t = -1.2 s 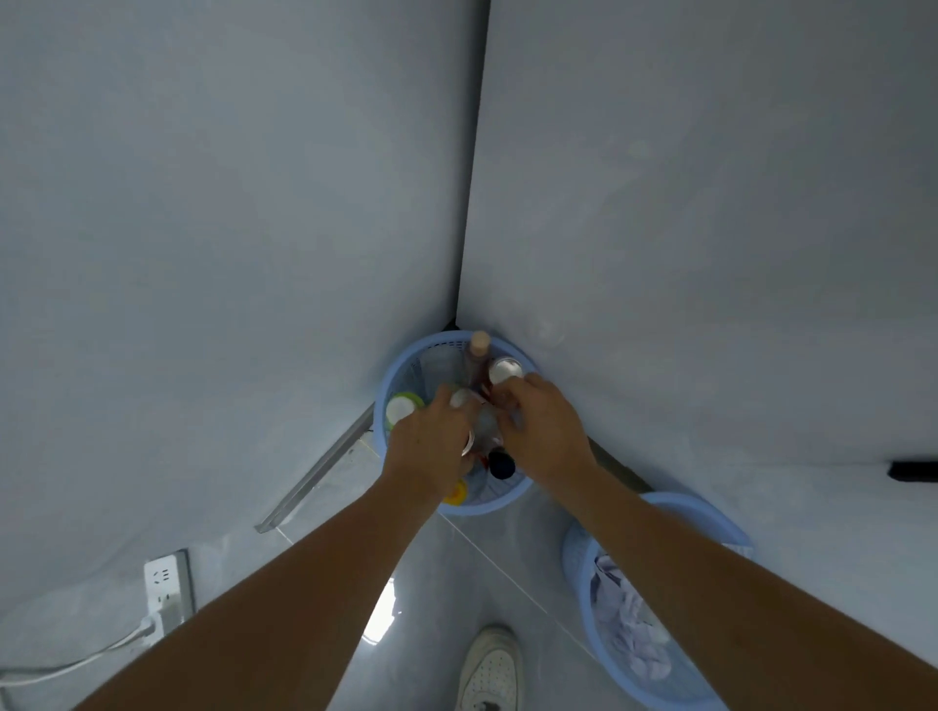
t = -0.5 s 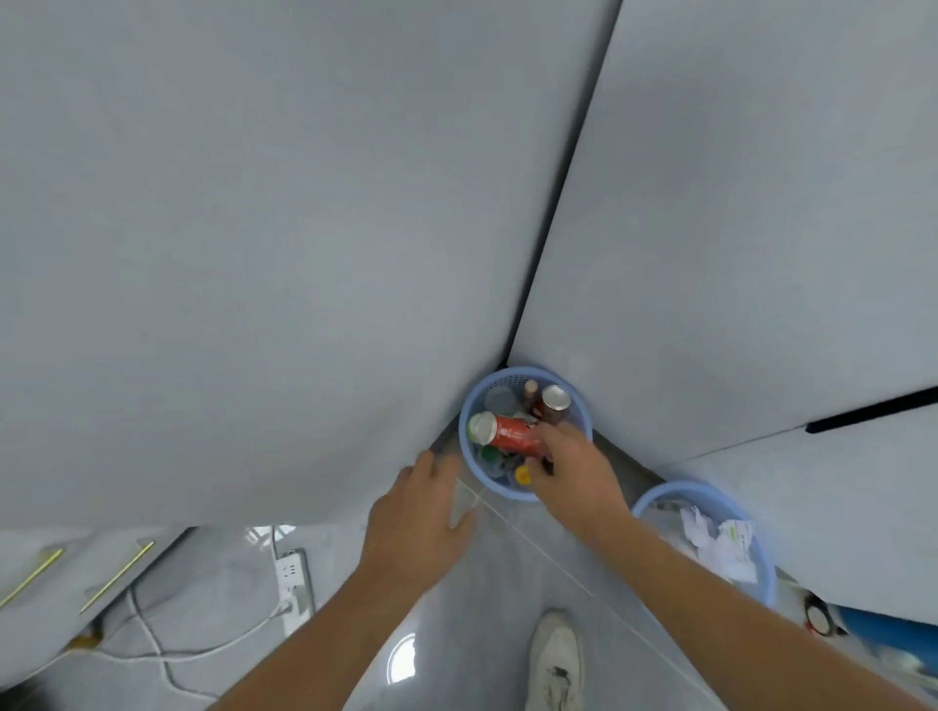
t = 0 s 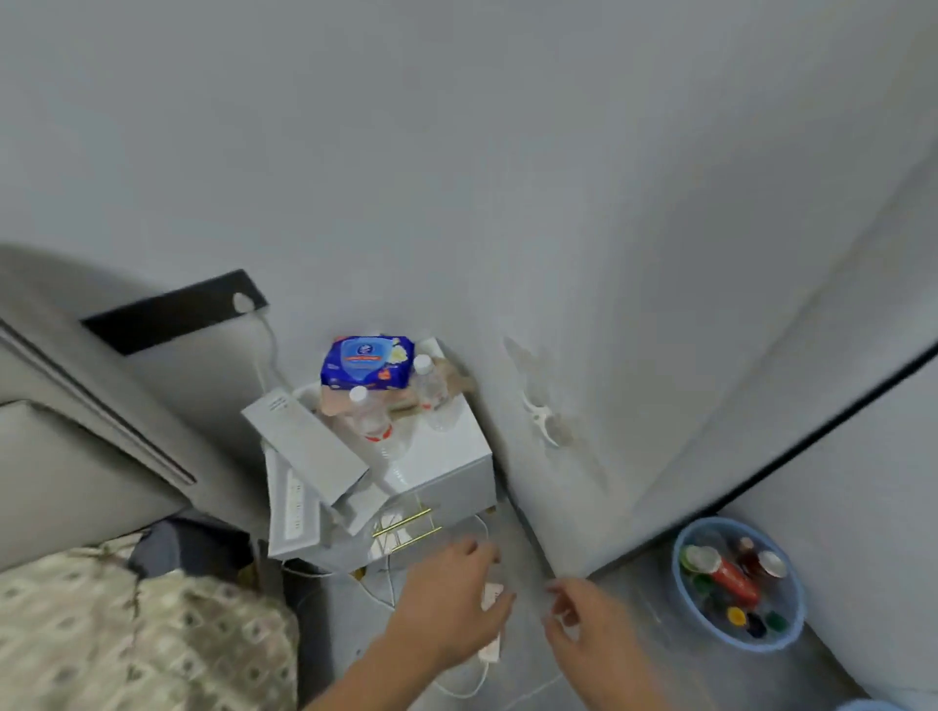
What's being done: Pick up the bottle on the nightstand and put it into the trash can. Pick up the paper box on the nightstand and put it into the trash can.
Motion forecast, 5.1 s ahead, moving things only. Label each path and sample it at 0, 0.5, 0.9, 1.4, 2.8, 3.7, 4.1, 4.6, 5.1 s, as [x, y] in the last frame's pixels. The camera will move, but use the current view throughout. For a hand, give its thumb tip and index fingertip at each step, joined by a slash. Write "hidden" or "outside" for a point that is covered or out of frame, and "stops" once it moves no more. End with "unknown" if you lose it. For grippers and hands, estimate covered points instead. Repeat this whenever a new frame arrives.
clear bottle with red-white label: [372, 418] [358, 414] [374, 429] [449, 548] [731, 546] [751, 557] stops
clear bottle with red-white label: [429, 386] [406, 389] [420, 401] [499, 551] [782, 580] [779, 599] stops
left hand: [516, 585]/[504, 549] [364, 402]/[349, 374] [375, 418]/[372, 403] [452, 543]/[444, 527] [756, 608]/[769, 573] [772, 609]/[780, 583] [713, 646]/[707, 610] [340, 634]/[345, 584] [262, 526]/[242, 501]
right hand: [544, 631]/[538, 604] [409, 377]/[410, 344] [423, 393]/[430, 378] [509, 562]/[517, 543] [805, 615]/[816, 596] [796, 625]/[801, 604] [725, 659]/[722, 629] [393, 665]/[405, 637] [297, 484]/[310, 440]

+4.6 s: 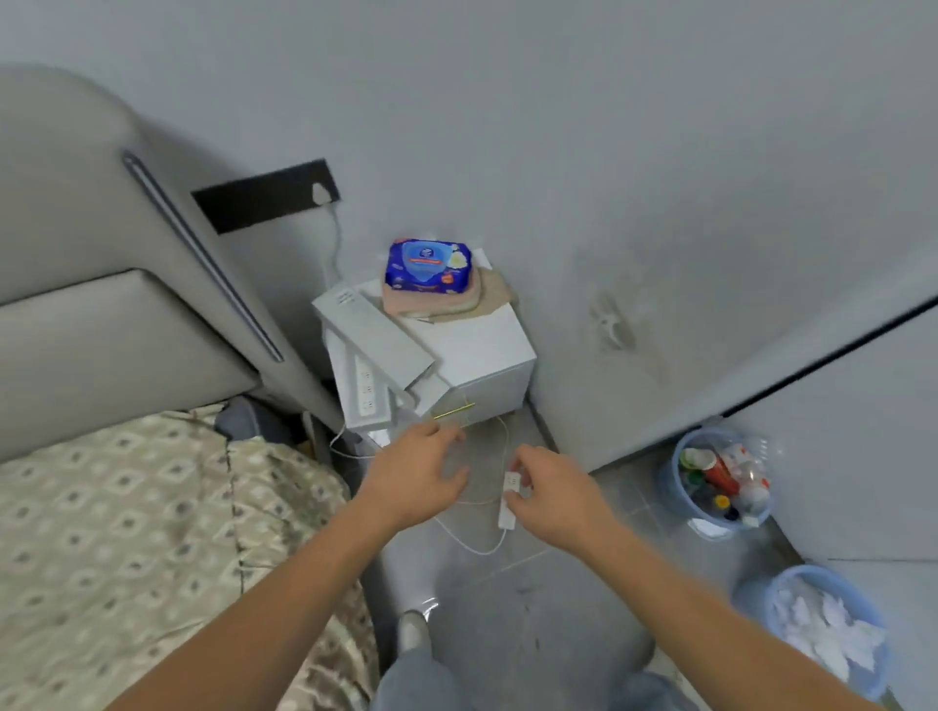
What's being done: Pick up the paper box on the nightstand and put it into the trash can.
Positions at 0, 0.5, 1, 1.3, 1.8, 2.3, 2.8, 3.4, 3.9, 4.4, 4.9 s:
long box with power strip picture: [362, 387] [362, 387] [358, 366] [358, 384] [435, 423] [607, 529] [834, 643] [823, 629] [808, 615] [813, 610] [827, 611]
long plain white paper box: [378, 342] [378, 342] [377, 341] [377, 357] [500, 419] [721, 570] outside [856, 680] [812, 673] stops
left hand: [469, 467]/[464, 436] [355, 398]/[332, 377] [398, 394]/[360, 366] [392, 412]/[352, 380] [457, 479]/[423, 428] [639, 600]/[601, 538] [857, 709]/[829, 636] [839, 667]/[825, 633] [807, 651]/[813, 623] [818, 640]/[813, 614] [824, 631]/[824, 606]
right hand: [507, 491]/[513, 474] [384, 366]/[392, 330] [393, 383]/[394, 335] [393, 389]/[394, 340] [504, 473]/[523, 423] [734, 655]/[747, 594] outside [872, 693]/[875, 686] [819, 645]/[852, 649] [828, 637]/[853, 644] [843, 648]/[867, 654]

